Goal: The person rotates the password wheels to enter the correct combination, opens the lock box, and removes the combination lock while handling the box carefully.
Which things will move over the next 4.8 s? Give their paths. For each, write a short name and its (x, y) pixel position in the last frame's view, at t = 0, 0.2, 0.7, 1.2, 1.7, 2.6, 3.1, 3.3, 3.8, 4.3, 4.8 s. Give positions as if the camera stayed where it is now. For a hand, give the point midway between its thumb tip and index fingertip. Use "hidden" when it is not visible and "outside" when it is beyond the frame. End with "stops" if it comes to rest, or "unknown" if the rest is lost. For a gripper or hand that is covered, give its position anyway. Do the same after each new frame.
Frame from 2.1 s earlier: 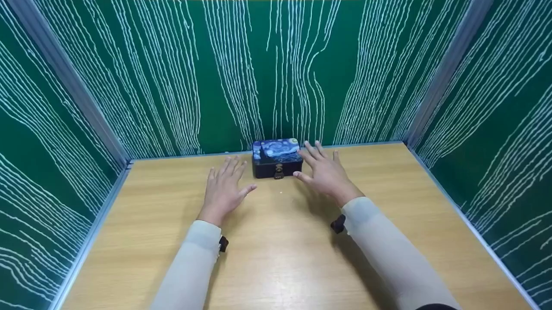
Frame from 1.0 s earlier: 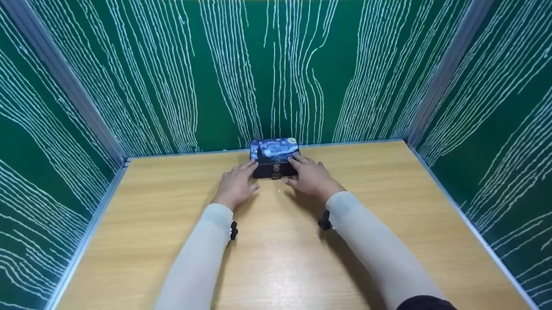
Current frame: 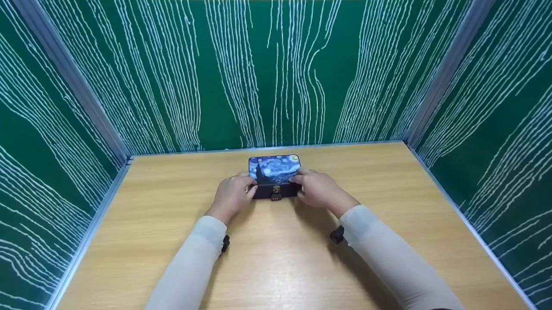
small combination padlock: (276, 196) (275, 199) (275, 205) (275, 206) (275, 206) (276, 207) (276, 206) (277, 206) (277, 208) (276, 204) (277, 203)
left hand: (267, 184) (266, 188) (266, 196) (266, 197) (277, 210) (284, 211) (284, 211) (285, 211) (285, 208) (283, 206) (284, 201)
right hand: (306, 185) (305, 189) (306, 194) (306, 195) (299, 200) (294, 216) (290, 215) (292, 217) (295, 212) (290, 201) (291, 201)

